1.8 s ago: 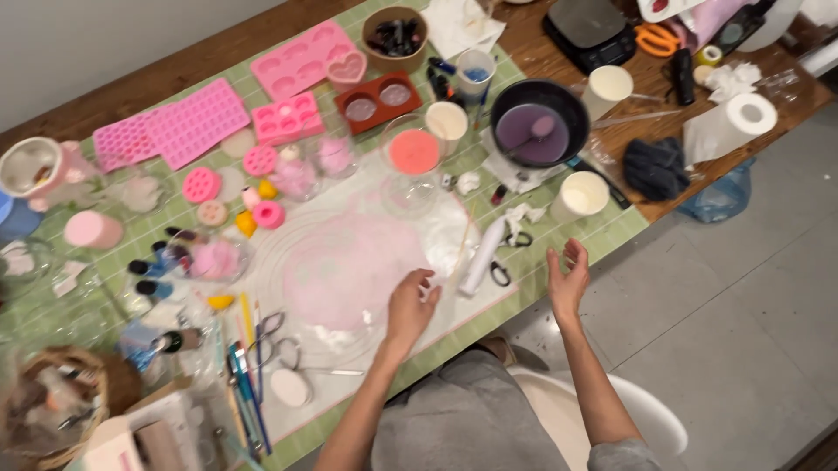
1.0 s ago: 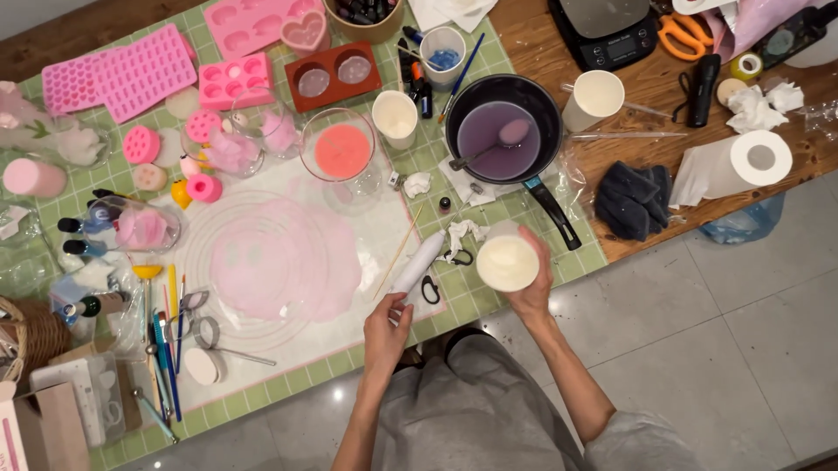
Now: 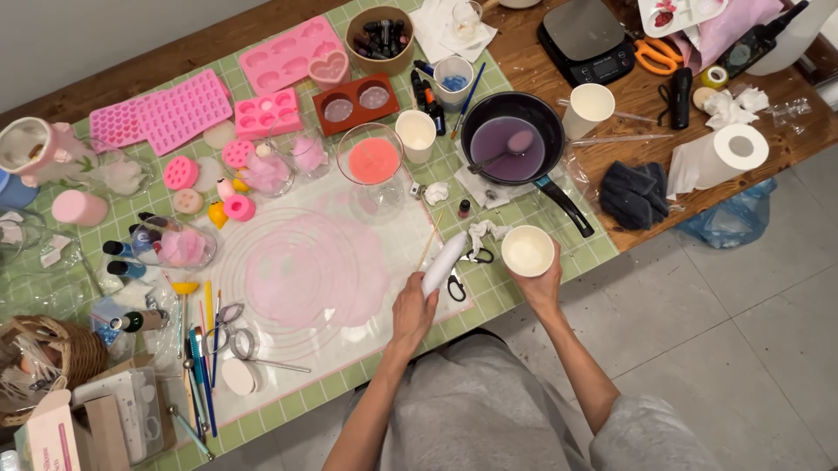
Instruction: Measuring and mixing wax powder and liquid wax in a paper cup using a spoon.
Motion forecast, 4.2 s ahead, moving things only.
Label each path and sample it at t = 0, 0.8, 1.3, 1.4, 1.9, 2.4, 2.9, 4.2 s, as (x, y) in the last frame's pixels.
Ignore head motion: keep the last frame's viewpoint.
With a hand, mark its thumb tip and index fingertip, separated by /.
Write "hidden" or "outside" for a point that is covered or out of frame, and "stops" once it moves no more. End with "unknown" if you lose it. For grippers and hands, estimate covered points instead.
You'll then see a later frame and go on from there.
paper cup of white wax: (528, 251) (520, 249) (522, 247) (521, 248) (519, 247) (520, 245) (524, 245) (576, 228)
white handheld electric whisk: (443, 266) (470, 289) (469, 286) (467, 286) (460, 298) (446, 293) (413, 301) hidden
left hand: (435, 292)/(423, 275) (459, 314)/(453, 290) (458, 311)/(447, 284) (455, 311)/(446, 282) (449, 322)/(442, 299) (435, 317)/(428, 295) (388, 308)/(404, 321) (504, 240)/(505, 234)
right hand: (505, 261)/(539, 232) (505, 261)/(533, 228) (505, 260)/(532, 227) (505, 261)/(532, 228) (510, 259)/(530, 228) (513, 255)/(533, 227) (497, 256)/(537, 235) (546, 253)/(569, 206)

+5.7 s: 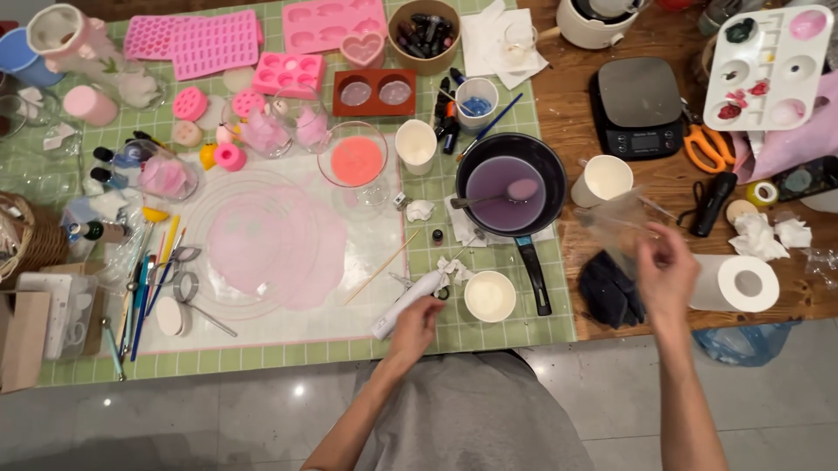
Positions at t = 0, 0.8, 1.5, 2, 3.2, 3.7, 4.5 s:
white handheld electric whisk: (409, 302) (445, 283) stops
metal spoon: (499, 198) (499, 198) (499, 198) (499, 198) (499, 198) (491, 193) (509, 164)
clear plastic piping bag: (621, 228) (607, 234) (599, 234) (603, 243) (602, 294) (598, 295) (594, 253)
left hand: (431, 315)/(440, 302) (533, 258)/(546, 249) (585, 266)/(582, 261) (604, 296)/(603, 288) (429, 236)/(422, 230) (463, 199)/(453, 188) (520, 165)/(520, 144)
right hand: (637, 243)/(642, 228) (640, 243)/(637, 238) (614, 242)/(608, 254) (568, 277)/(621, 232) (563, 289)/(588, 282) (555, 292)/(578, 286) (556, 256)/(583, 240)

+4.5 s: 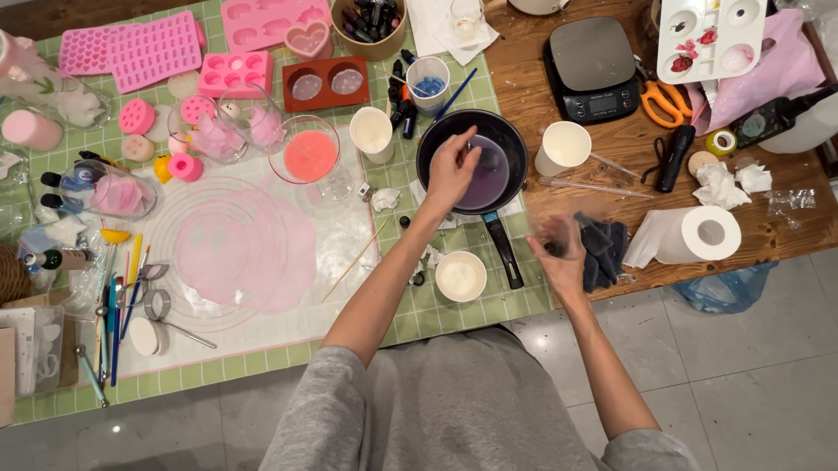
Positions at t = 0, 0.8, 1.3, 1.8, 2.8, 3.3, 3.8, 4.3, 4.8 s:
metal spoon: (471, 149) (450, 175) (445, 270) (452, 277) (429, 262) (418, 259) (411, 256) (405, 257) (402, 256)
clear plastic piping bag: (566, 229) (554, 230) (544, 223) (541, 241) (541, 241) (541, 241) (541, 241) (538, 238) (553, 237)
left hand: (480, 150)/(477, 128) (409, 172)/(421, 172) (419, 294)/(434, 291) (450, 317)/(451, 309) (401, 244)/(412, 255) (376, 239)/(391, 250) (362, 235)/(379, 246) (355, 239)/(374, 249) (353, 235)/(372, 246)
right hand: (529, 237)/(553, 218) (521, 244)/(557, 213) (525, 259)/(549, 215) (472, 337)/(485, 290) (444, 288)/(460, 252) (442, 289)/(459, 252) (494, 317)/(486, 305) (535, 210)/(516, 201) (562, 231)/(560, 222)

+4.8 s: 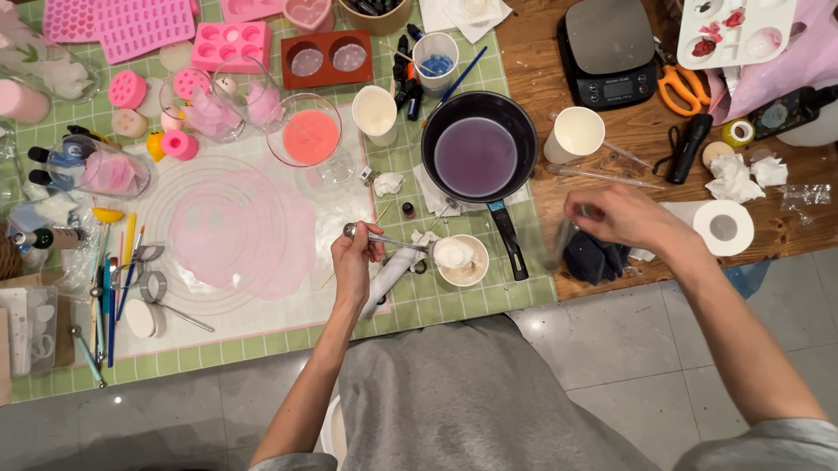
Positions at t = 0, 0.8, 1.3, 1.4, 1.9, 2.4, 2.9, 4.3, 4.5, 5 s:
metal spoon: (411, 246) (417, 225) (472, 201) (476, 200) (498, 204) (500, 199) (451, 258) (459, 255) (462, 257) (443, 264)
clear plastic piping bag: (567, 230) (545, 226) (532, 226) (533, 226) (536, 228) (539, 223) (534, 225) (517, 224) stops
left hand: (360, 222)/(379, 233) (355, 194)/(376, 208) (417, 161)/(439, 179) (426, 159)/(446, 178) (470, 162)/(482, 181) (468, 167)/(481, 180) (452, 284)/(454, 280) (459, 259)/(456, 258) (458, 257)/(455, 256) (426, 255)/(433, 261)
right hand: (576, 223)/(574, 214) (567, 240)/(564, 235) (553, 236)/(553, 227) (556, 235)/(555, 227) (560, 239)/(563, 232) (567, 237)/(565, 228) (564, 248)/(560, 239) (468, 289)/(492, 216) (463, 297)/(493, 219) (465, 296)/(499, 215)

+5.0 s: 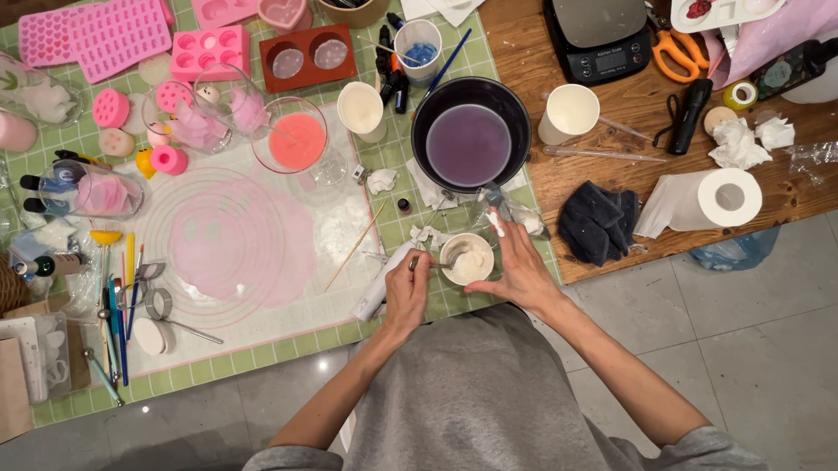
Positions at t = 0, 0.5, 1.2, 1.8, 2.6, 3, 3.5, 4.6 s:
metal spoon: (441, 264) (435, 258) (415, 224) (479, 190) (552, 241) (520, 199) (456, 256) (470, 266)
clear plastic piping bag: (513, 213) (513, 213) (535, 222) (550, 227) (573, 223) (568, 222) (521, 237) (528, 229)
left hand: (423, 256)/(431, 261) (403, 245)/(416, 255) (353, 209)/(374, 218) (431, 157)/(448, 172) (550, 273)/(548, 267) (469, 188)/(483, 195) (459, 279)/(459, 281) (454, 294)/(468, 293)
right hand: (467, 295)/(494, 209) (466, 289)/(494, 203) (534, 224)/(562, 188) (555, 236)/(595, 185) (583, 248)/(632, 201) (586, 243)/(631, 202) (481, 297)/(508, 213) (479, 277)/(497, 200)

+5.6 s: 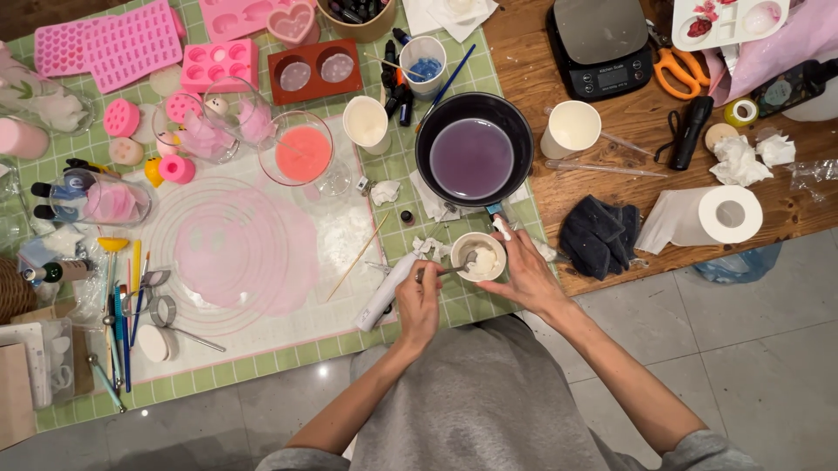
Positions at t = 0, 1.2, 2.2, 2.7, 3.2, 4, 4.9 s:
metal spoon: (454, 270) (483, 220) (550, 243) (458, 211) (470, 258) (465, 254) (458, 252)
clear plastic piping bag: (530, 241) (559, 244) (580, 235) (550, 222) (528, 236) (529, 238) (530, 243)
left hand: (432, 266)/(441, 272) (434, 200)/(449, 210) (527, 262)/(544, 263) (410, 192)/(424, 201) (467, 288)/(474, 283) (446, 277)/(461, 271) (443, 238)/(447, 245)
right hand: (479, 285)/(501, 215) (578, 239)/(614, 206) (596, 251)/(643, 208) (546, 255)/(588, 205) (477, 285)/(502, 211) (479, 283)/(499, 212) (475, 277)/(496, 213)

